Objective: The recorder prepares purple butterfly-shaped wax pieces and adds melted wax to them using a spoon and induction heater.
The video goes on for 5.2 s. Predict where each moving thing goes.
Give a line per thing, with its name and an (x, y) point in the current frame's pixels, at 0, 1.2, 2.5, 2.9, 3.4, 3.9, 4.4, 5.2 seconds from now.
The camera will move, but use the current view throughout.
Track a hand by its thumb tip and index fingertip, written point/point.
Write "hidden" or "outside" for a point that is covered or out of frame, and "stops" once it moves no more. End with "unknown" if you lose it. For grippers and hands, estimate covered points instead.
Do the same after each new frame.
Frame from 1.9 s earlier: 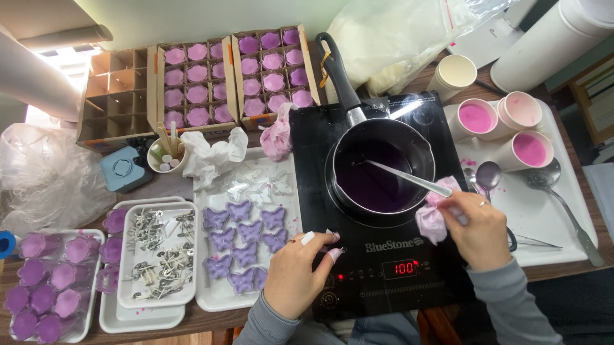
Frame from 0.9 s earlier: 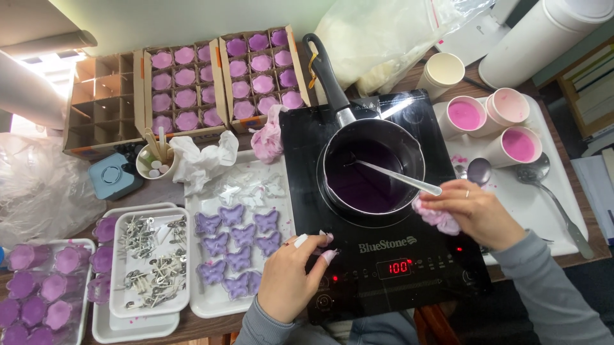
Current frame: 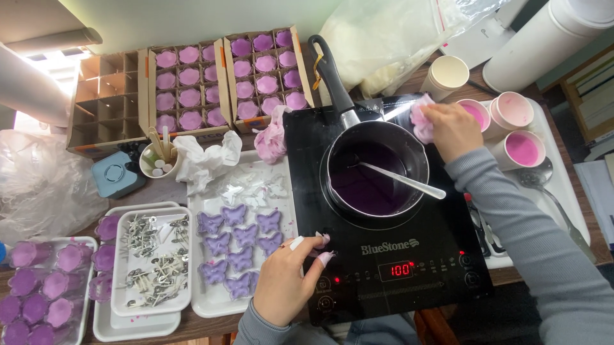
crumpled pink-stained tissue: (422, 118) (440, 257) (311, 229) (280, 189) (249, 147) (258, 134) (252, 134) (251, 136)
left hand: (328, 257)/(324, 240) (338, 259)/(334, 244) (308, 248)/(310, 226) (272, 195)/(269, 188) (239, 151)/(238, 145) (246, 137)/(249, 127) (241, 140)/(242, 128) (239, 147)/(239, 143)
right hand: (430, 122)/(423, 109) (457, 257)/(440, 258) (320, 253)/(315, 225) (306, 275)/(298, 240) (256, 183)/(251, 157) (254, 158)/(256, 150) (247, 158)/(247, 143) (248, 159)/(251, 146)

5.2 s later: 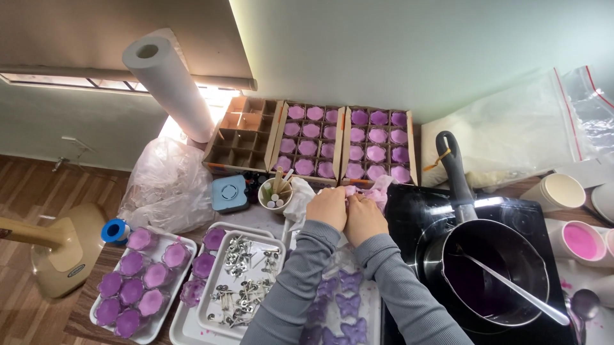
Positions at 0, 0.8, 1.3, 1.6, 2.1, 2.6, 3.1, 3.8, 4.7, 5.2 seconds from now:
black-handled saucepan: (495, 273) (495, 273) (491, 273) (495, 277) (497, 280) (499, 286) (507, 290) (501, 282) (507, 276) (507, 276)
long metal stirring spoon: (511, 287) (511, 287) (507, 286) (504, 280) (506, 281) (502, 308) (565, 299) (522, 251) (577, 262) (508, 253)
left hand: (340, 200)/(340, 196) (448, 194)/(468, 183) (438, 192)/(452, 186) (418, 202)/(434, 196) (418, 201)/(442, 199) (435, 198)/(463, 203) (412, 218)/(436, 215) (401, 250)/(413, 225) (408, 273)/(411, 244) (412, 279)/(412, 247)
right hand: (345, 213)/(350, 201) (528, 284)/(551, 278) (557, 320)/(566, 310) (560, 300)/(579, 295) (528, 293)/(525, 275) (542, 326)/(537, 314) (612, 299)/(604, 292) (565, 276)/(544, 261) (612, 247)/(605, 248) (534, 246)/(529, 245)

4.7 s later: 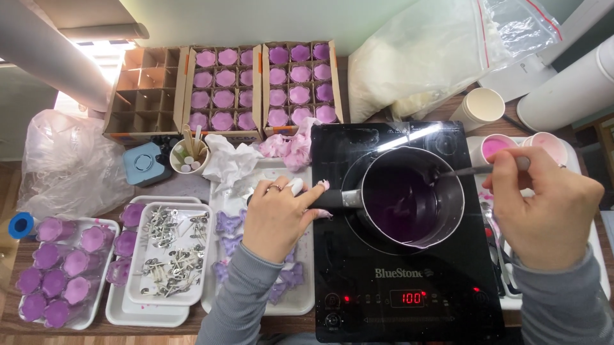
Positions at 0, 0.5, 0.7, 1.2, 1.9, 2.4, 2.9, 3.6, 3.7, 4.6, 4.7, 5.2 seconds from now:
long metal stirring spoon: (472, 171) (410, 174) (404, 210) (424, 184) (449, 197) (417, 240) (432, 193) (451, 204) (441, 193) (428, 198) (407, 196) (456, 208)
right hand: (497, 150)/(494, 152) (427, 163)/(425, 163) (425, 209)/(420, 203) (441, 188)/(437, 178) (460, 204)/(461, 200) (439, 255)/(428, 243) (445, 198)/(443, 191) (466, 207)/(466, 205) (457, 198)/(455, 192) (441, 205)/(441, 197) (423, 219)/(418, 203) (477, 213)/(473, 204)

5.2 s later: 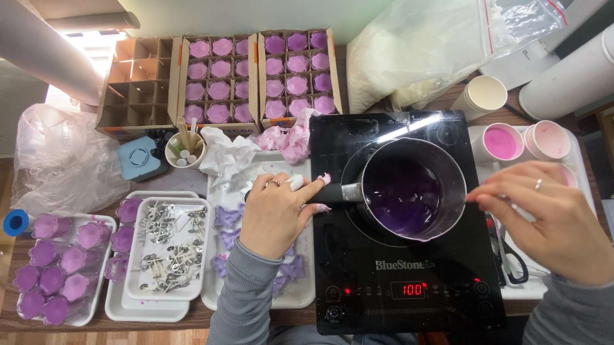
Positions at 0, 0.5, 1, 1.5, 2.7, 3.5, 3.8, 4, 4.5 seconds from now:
long metal stirring spoon: (460, 200) (466, 171) (450, 190) (453, 199) (393, 210) (403, 186) (462, 151) (443, 151) (465, 150)
right hand: (481, 205)/(476, 196) (492, 180)/(489, 171) (471, 197)/(463, 190) (474, 195)/(472, 199) (406, 214)/(406, 209) (423, 181)/(421, 181) (491, 141)/(481, 149) (454, 135)/(453, 147) (498, 153)/(491, 158)

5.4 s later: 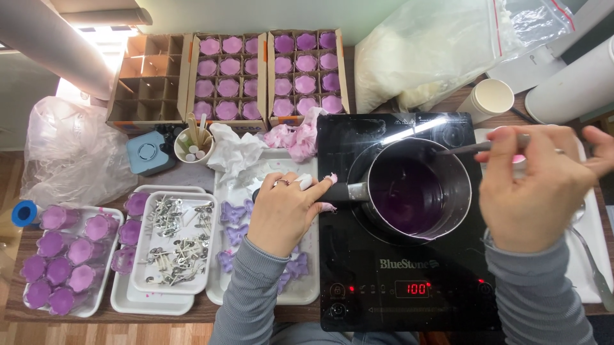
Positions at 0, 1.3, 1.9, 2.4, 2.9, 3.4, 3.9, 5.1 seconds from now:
long metal stirring spoon: (472, 149) (425, 165) (403, 211) (450, 167) (433, 222) (422, 173) (464, 197) (405, 207)
right hand: (511, 154)/(498, 160) (437, 160)/(438, 159) (418, 214)/(415, 208) (456, 165)/(462, 161) (453, 224)/(447, 223) (436, 180)/(432, 175) (482, 195)/(481, 199) (430, 223)/(418, 214)

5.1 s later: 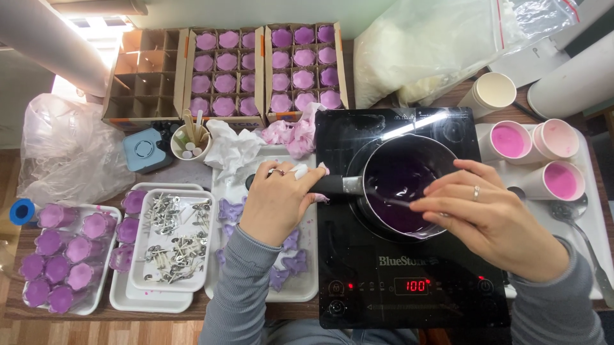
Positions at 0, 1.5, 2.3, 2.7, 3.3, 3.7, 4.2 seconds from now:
long metal stirring spoon: (403, 203) (407, 201) (479, 217) (476, 185) (453, 173) (401, 182) (446, 181)
right hand: (428, 219)/(416, 210) (430, 216)/(419, 208) (501, 213)/(496, 215) (505, 183)/(504, 189) (462, 168)/(464, 172) (418, 193)/(413, 186) (459, 184)/(462, 187)

